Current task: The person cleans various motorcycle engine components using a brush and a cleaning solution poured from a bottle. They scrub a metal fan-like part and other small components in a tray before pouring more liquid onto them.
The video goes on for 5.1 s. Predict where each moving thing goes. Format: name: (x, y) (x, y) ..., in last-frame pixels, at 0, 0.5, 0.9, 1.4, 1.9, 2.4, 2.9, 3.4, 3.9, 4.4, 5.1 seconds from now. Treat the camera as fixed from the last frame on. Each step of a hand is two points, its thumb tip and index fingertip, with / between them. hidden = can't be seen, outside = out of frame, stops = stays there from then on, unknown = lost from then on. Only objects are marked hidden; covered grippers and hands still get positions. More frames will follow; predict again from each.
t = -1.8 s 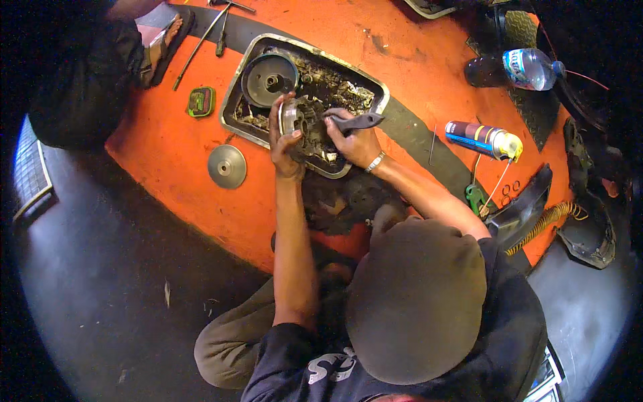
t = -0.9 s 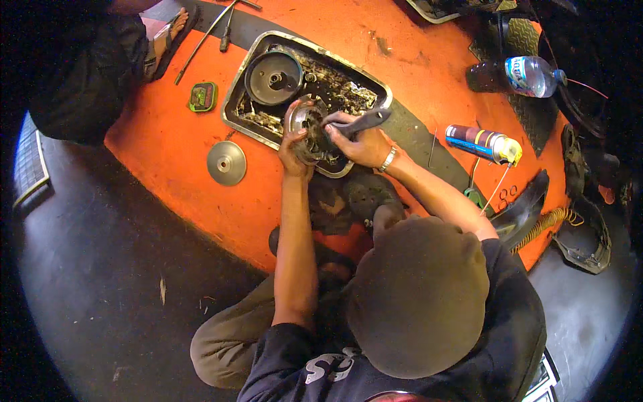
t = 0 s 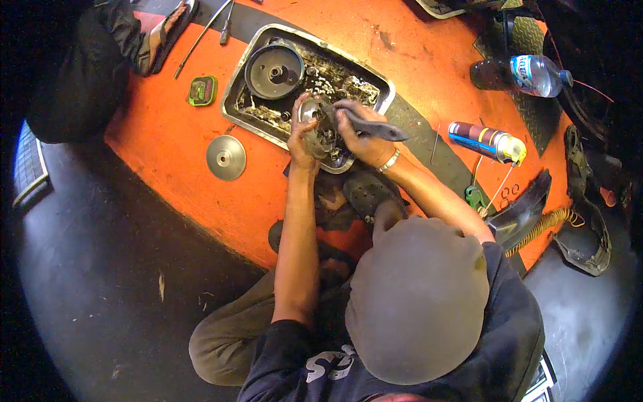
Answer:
round ribbed metal variator pulley: (318, 127) (312, 124) (318, 128) (316, 128) (316, 132) (325, 136) (336, 138) (341, 138) (341, 137) (320, 128) (322, 126)
paintbrush with dark handle: (368, 127) (362, 138) (375, 102) (370, 112) (360, 111) (364, 96) (354, 109) (361, 105) (369, 94) (363, 96) (368, 108)
left hand: (310, 122)/(309, 93) (307, 119)/(307, 92) (307, 128)/(313, 93) (299, 127)/(310, 92) (296, 127)/(314, 93) (288, 119)/(316, 101) (303, 113)/(336, 106) (312, 113)/(347, 109) (312, 115)/(346, 109) (290, 111)/(317, 95) (312, 119)/(312, 91)
right hand: (338, 118)/(339, 106) (329, 131)/(329, 117) (349, 100)/(343, 101) (341, 112)/(337, 100) (331, 123)/(333, 115) (336, 112)/(335, 102) (338, 118)/(334, 106) (346, 118)/(346, 109) (350, 103)/(352, 98) (351, 101)/(353, 89) (343, 110)/(344, 102)

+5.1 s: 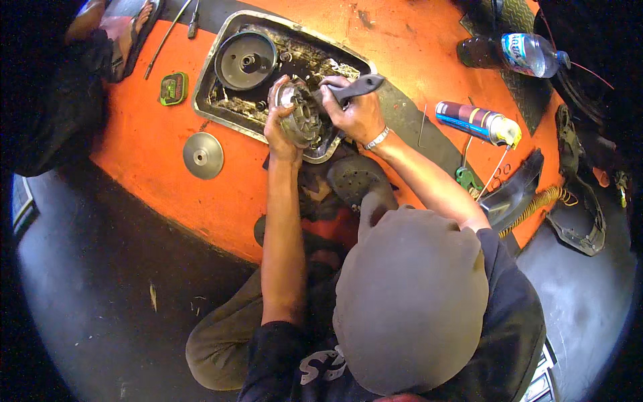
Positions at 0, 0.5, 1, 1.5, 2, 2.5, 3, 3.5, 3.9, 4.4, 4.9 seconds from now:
round ribbed metal variator pulley: (299, 114) (296, 115) (287, 112) (286, 113) (284, 113) (282, 115) (265, 117) (289, 117) (308, 94) (303, 93) (311, 93)
paintbrush with dark handle: (348, 91) (338, 98) (359, 82) (340, 95) (336, 120) (334, 117) (341, 104) (380, 70) (382, 68) (356, 93) (346, 71)
left hand: (287, 108)/(287, 77) (291, 110)/(289, 80) (275, 115)/(273, 78) (274, 123)/(272, 72) (270, 128)/(275, 75) (269, 128)/(277, 77) (227, 116)/(251, 81) (248, 98)/(286, 87) (281, 94)/(286, 88) (275, 95)/(278, 88) (284, 92)/(289, 84)
right hand: (320, 95)/(321, 87) (316, 100)/(318, 91) (333, 84)/(333, 82) (320, 99)/(320, 97) (310, 137)/(306, 125) (309, 138)/(304, 126) (324, 108)/(323, 96) (368, 65)/(355, 59) (365, 64)/(361, 55) (331, 88)/(329, 79) (321, 83)/(319, 74)

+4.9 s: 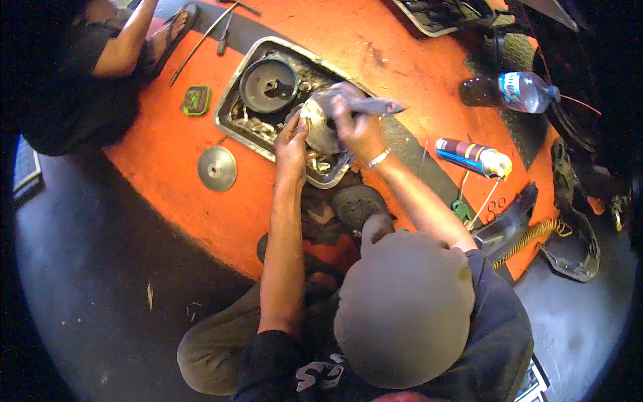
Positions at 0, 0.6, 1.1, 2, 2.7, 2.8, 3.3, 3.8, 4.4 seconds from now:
round ribbed metal variator pulley: (325, 123) (326, 124) (330, 127) (303, 119) (277, 141) (281, 145) (305, 136) (280, 118) (289, 126)
paintbrush with dark handle: (360, 106) (373, 112) (372, 107) (336, 143) (371, 140) stops
plastic bottle with blue cap and red straw: (508, 91) (508, 91) (508, 91) (508, 91) (508, 91) (508, 91) (515, 98) (582, 121) (433, 238)
left hand: (302, 119)/(306, 112) (299, 126)/(299, 117) (304, 125)/(301, 116) (276, 122)/(273, 115) (252, 124)/(274, 113) (269, 126)/(300, 117) (268, 113)/(320, 104) (254, 98)/(290, 84) (270, 103)/(297, 94)
right hand: (337, 115)/(335, 106) (354, 111)/(356, 103) (354, 106)/(354, 95) (313, 147)/(313, 134) (438, 204)/(435, 204) (496, 190)/(506, 188) (520, 98)/(538, 89) (568, 99)/(549, 76) (392, 226)/(406, 210)

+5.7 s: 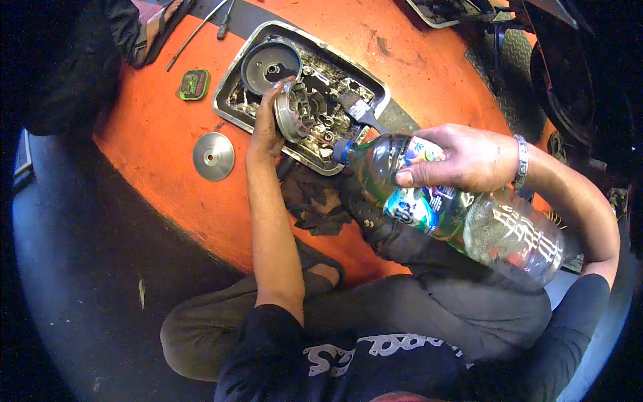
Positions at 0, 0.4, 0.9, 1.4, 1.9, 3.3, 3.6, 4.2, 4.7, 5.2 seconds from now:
round ribbed metal variator pulley: (295, 111) (298, 114) (303, 115) (290, 111) (286, 115) stops
plastic bottle with blue cap and red straw: (454, 204) (456, 203) (460, 215) (462, 216) (461, 217) (461, 219) (462, 214) (453, 227) (455, 223) (458, 210)
left hand: (275, 83)/(296, 78) (285, 93)/(299, 80) (289, 92)/(301, 80) (267, 88)/(295, 76) (262, 91)/(295, 80) (256, 105)/(292, 79) (251, 100)/(289, 76) (251, 99)/(283, 74) (259, 100)/(289, 75) (262, 95)/(290, 77)
right hand: (402, 186)/(408, 176) (408, 177)/(411, 176) (411, 198)/(417, 195) (413, 194)/(422, 186) (412, 196)/(415, 183) (419, 200)/(419, 188) (417, 198)/(423, 178) (409, 220)/(422, 194) (406, 212)/(421, 188) (411, 187)/(428, 169)

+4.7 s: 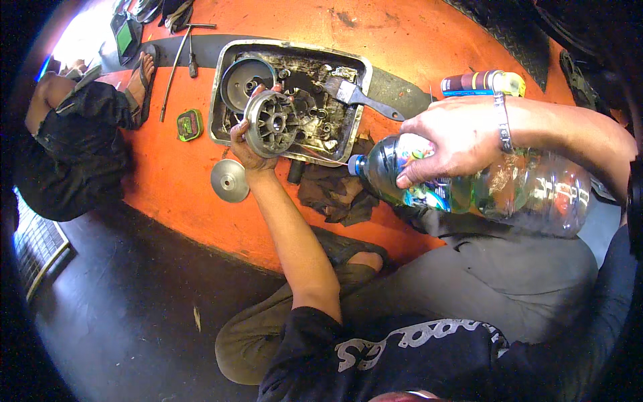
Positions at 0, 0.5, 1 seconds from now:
plastic bottle with blue cap and red straw: (472, 182) (471, 166) (466, 163)
right hand: (406, 186)/(424, 153) (404, 157)/(425, 130) (399, 155)/(413, 118)

